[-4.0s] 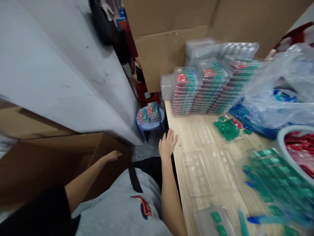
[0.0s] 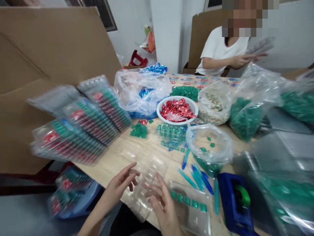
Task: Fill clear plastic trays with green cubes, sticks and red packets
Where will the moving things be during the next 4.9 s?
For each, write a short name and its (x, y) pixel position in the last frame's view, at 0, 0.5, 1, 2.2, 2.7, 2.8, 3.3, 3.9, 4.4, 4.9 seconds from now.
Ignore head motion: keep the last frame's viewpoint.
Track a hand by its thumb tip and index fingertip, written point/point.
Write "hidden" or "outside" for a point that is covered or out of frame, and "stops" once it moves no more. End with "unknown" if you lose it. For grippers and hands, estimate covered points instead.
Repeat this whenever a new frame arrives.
left hand: (137, 173)/(137, 164) (114, 184)/(119, 180) (92, 186)/(100, 190) unknown
right hand: (152, 196)/(155, 176) (154, 200)/(163, 179) (146, 203)/(159, 184) (46, 205)/(55, 180) unknown

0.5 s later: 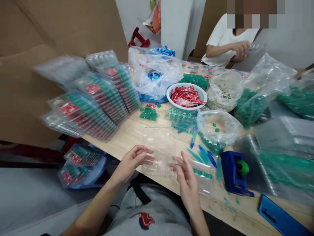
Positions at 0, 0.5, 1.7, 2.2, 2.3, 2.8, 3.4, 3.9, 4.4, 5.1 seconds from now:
teal stick with blue cap: (193, 139) (193, 139) (193, 139) (193, 139) (193, 139) (193, 139) (193, 139) (193, 139) (194, 136) (186, 146)
left hand: (145, 151)/(144, 150) (115, 156)/(119, 162) unknown
right hand: (180, 165)/(182, 152) (173, 167)/(179, 155) (103, 157)/(97, 142) unknown

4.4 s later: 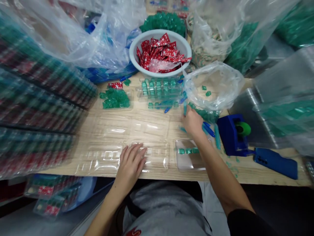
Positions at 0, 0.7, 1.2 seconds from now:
teal stick with blue cap: (185, 111) (189, 151) (184, 135)
left hand: (144, 158)/(148, 149) (165, 147)/(168, 140) (152, 144)/(159, 134)
right hand: (185, 115)/(188, 108) (181, 157)/(186, 147) (196, 137)/(192, 133)

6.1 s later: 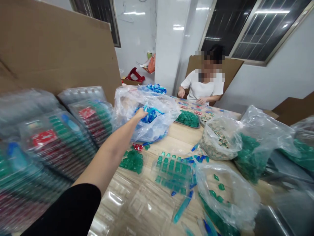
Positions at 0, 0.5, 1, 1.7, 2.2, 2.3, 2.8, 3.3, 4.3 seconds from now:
bunch of blue and teal sticks: (147, 111) (140, 125) (112, 186) hidden hidden hidden hidden outside outside

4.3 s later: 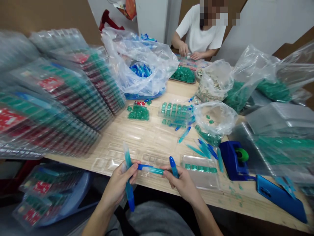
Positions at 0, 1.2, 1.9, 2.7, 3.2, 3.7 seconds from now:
bunch of blue and teal sticks: (140, 172) (148, 168) (175, 166) (259, 178) (310, 201) (244, 177)
left hand: (140, 162)/(140, 163) (139, 160)/(147, 166) (142, 184)/(144, 174) unknown
right hand: (162, 171)/(161, 174) (159, 162)/(154, 157) (173, 162)/(172, 163) (250, 177)/(240, 174) (299, 196)/(283, 187) (237, 180)/(224, 176)

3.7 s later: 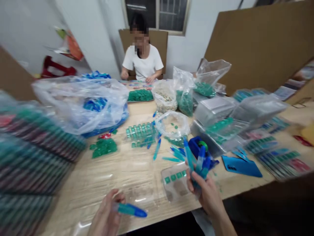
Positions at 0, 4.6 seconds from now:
bunch of blue and teal sticks: (197, 165) (83, 130)
left hand: (116, 194)/(118, 189) (73, 117)/(86, 119)
right hand: (191, 171)/(187, 172) (143, 158)/(139, 157)

